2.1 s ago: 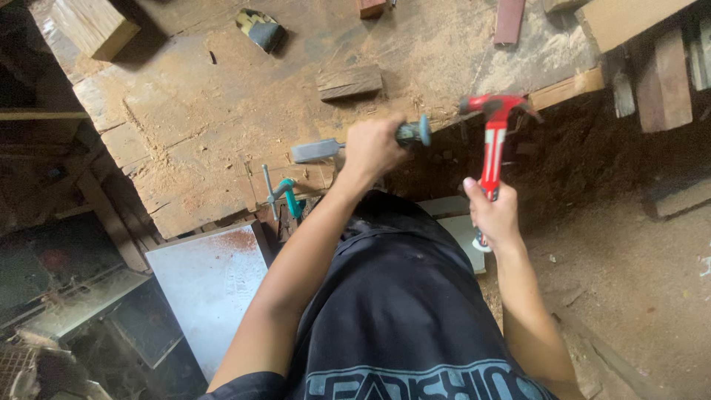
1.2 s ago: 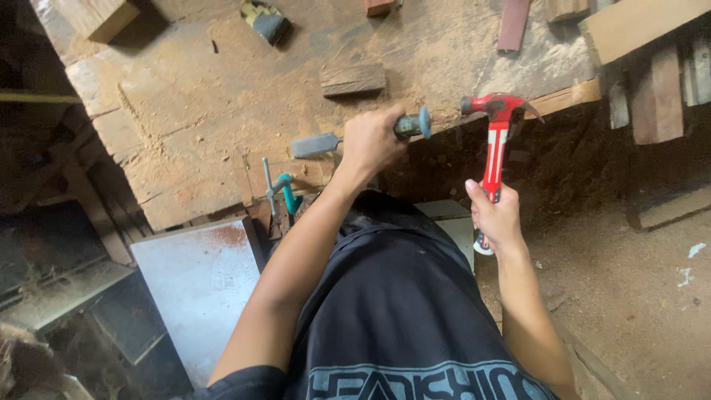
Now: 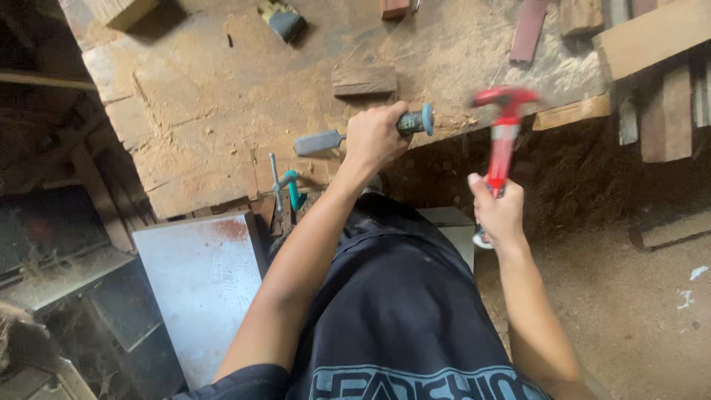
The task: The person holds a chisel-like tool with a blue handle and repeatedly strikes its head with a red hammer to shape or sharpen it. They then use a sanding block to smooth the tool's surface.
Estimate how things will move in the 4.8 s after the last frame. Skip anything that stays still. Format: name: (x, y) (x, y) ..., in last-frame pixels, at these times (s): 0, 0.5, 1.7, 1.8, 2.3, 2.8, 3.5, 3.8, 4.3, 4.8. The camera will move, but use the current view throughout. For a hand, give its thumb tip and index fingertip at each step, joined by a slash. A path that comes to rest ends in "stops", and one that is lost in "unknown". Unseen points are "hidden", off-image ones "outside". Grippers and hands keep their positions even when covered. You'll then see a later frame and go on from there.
red claw hammer: (501, 153) (473, 152) (491, 144) (491, 144) (503, 151) (492, 146) (462, 134) (454, 139) (425, 146) (417, 149)
blue-capped chisel: (364, 132) (362, 130) (376, 137) (375, 137) (370, 139) (373, 142) (289, 126) (252, 153) (240, 168) (261, 126)
left hand: (406, 130)/(403, 116) (402, 129)/(402, 116) (417, 133)/(415, 123) (416, 135)/(414, 124) (413, 136)/(410, 127) (415, 145)/(413, 129) (325, 110)/(313, 120) (282, 130)/(275, 141) (266, 150)/(262, 164) (283, 141)/(272, 117)
right hand: (469, 177)/(475, 193) (459, 176)/(467, 193) (464, 175)/(471, 189) (466, 176)/(473, 189) (473, 181)/(480, 193) (464, 176)/(472, 187) (441, 167)/(450, 179) (432, 168)/(441, 179) (407, 177)/(417, 187) (398, 180)/(406, 191)

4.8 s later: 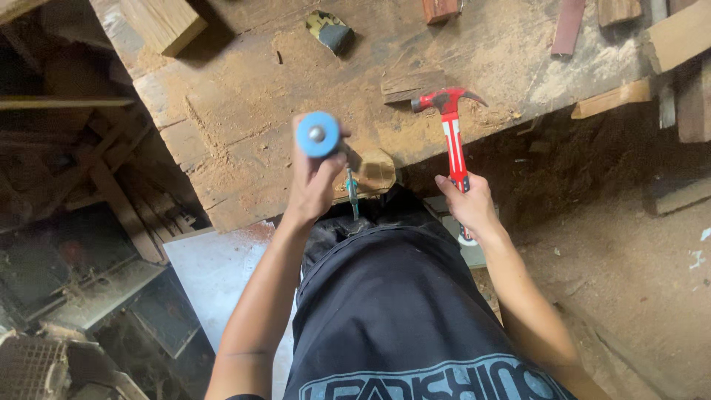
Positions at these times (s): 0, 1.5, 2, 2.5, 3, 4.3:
red claw hammer: (454, 149) (443, 156) (435, 177) (439, 175) (449, 172) outside
blue-capped chisel: (321, 142) (398, 86) (409, 85) (408, 91) (396, 83) (340, 61)
left hand: (343, 155)/(330, 132) (446, 96)/(438, 62) (454, 95)/(464, 67) (448, 101)/(460, 72) (438, 84)/(444, 59) (355, 24)/(345, 3)
right hand: (437, 180)/(446, 190) (421, 178)/(427, 191) (408, 192)/(409, 208) (411, 189)/(408, 205) (420, 184)/(420, 200) outside

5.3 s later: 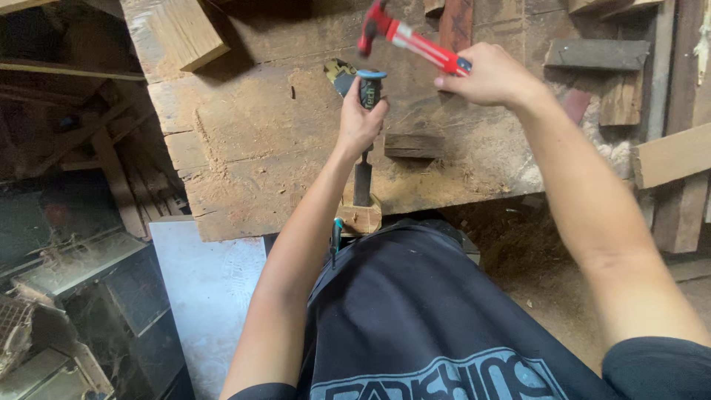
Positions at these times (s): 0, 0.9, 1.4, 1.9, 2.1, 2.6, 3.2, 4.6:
red claw hammer: (424, 48) (434, 36) (463, 14) (446, 27) (452, 16) (443, 25) (428, 45) (433, 44)
right hand: (440, 87)/(460, 92) (460, 76)/(467, 70) (457, 53)/(480, 62) (457, 70)/(482, 76) (453, 63)/(474, 72) (458, 67)/(482, 76) (452, 84)/(470, 86) (454, 80)/(471, 76)

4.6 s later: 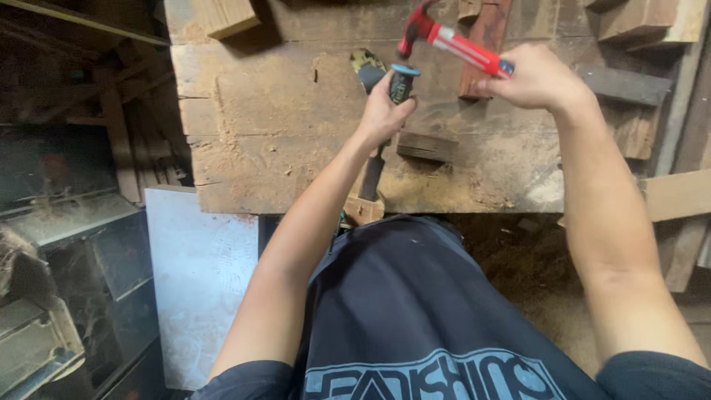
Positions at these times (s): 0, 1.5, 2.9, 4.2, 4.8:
red claw hammer: (464, 50) (485, 92) (464, 132) (466, 135) (470, 76)
blue-capped chisel: (386, 131) (396, 135) (405, 135) (383, 124) (379, 127)
left hand: (413, 102)/(408, 77) (430, 113)/(423, 97) (435, 116)/(436, 95) (406, 95)/(404, 85) (401, 98)/(399, 86)
right hand: (479, 89)/(496, 87) (479, 129)/(496, 140) (457, 164)/(470, 177) (454, 164)/(467, 178) (470, 117)/(485, 126)

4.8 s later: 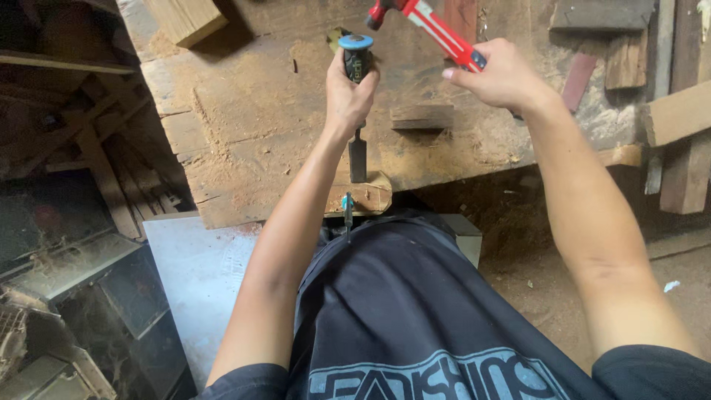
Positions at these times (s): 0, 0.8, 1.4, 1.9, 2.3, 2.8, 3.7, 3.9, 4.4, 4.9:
red claw hammer: (441, 33) (418, 15) (445, 3) (447, 1) (420, 3) (412, 0) outside (406, 11) (401, 13) outside
blue-capped chisel: (357, 106) (354, 110) (351, 106) (352, 107) (355, 107) (353, 111) (347, 116) (349, 116) (348, 119) (344, 115)
left hand: (373, 71)/(369, 59) (369, 73)/(366, 59) (366, 73)/(362, 58) (369, 73)/(361, 55) (370, 76)/(364, 53) (369, 79)/(360, 55) (361, 76)/(357, 58) (361, 82)/(358, 60) (360, 80)/(354, 61) (362, 78)/(353, 66)
right hand: (448, 77)/(466, 84) (441, 52)/(453, 60) (443, 37)/(452, 30) (449, 38)/(465, 38) (454, 43)/(467, 30) (444, 34)/(442, 20) (445, 40)/(460, 38) (438, 40)/(461, 38) (446, 40)/(458, 35) (439, 31)/(465, 37)

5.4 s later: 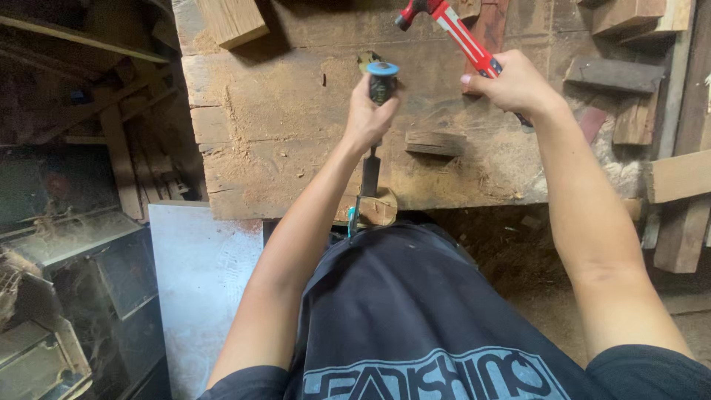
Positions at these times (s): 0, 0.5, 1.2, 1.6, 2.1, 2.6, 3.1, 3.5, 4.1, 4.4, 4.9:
red claw hammer: (465, 40) (460, 66) (393, 147) (397, 151) (397, 151) (397, 151) (396, 150) (372, 131) (437, 121) (457, 178) (468, 179)
blue-capped chisel: (375, 130) (364, 122) (303, 144) (304, 148) (306, 145) (311, 145) (333, 139) (409, 159) (429, 157) (436, 166) (437, 165)
left hand: (395, 96)/(395, 81) (386, 93)/(377, 81) (288, 111)/(274, 113) (285, 118)/(271, 121) (294, 115)/(282, 115) (303, 113)/(287, 111) (346, 112)/(340, 123) (435, 181)/(434, 152) (454, 178)/(458, 154) (471, 192)/(471, 176) (472, 189)/(485, 167)
right hand: (465, 83)/(472, 88) (457, 111)/(471, 117) (399, 168)/(406, 157) (383, 193)/(389, 188) (376, 205)/(377, 193) (374, 208)/(377, 201) (399, 173)/(407, 155) (402, 164)/(407, 152) (439, 176)/(436, 174) (446, 188)/(448, 183) (452, 191)/(450, 193)

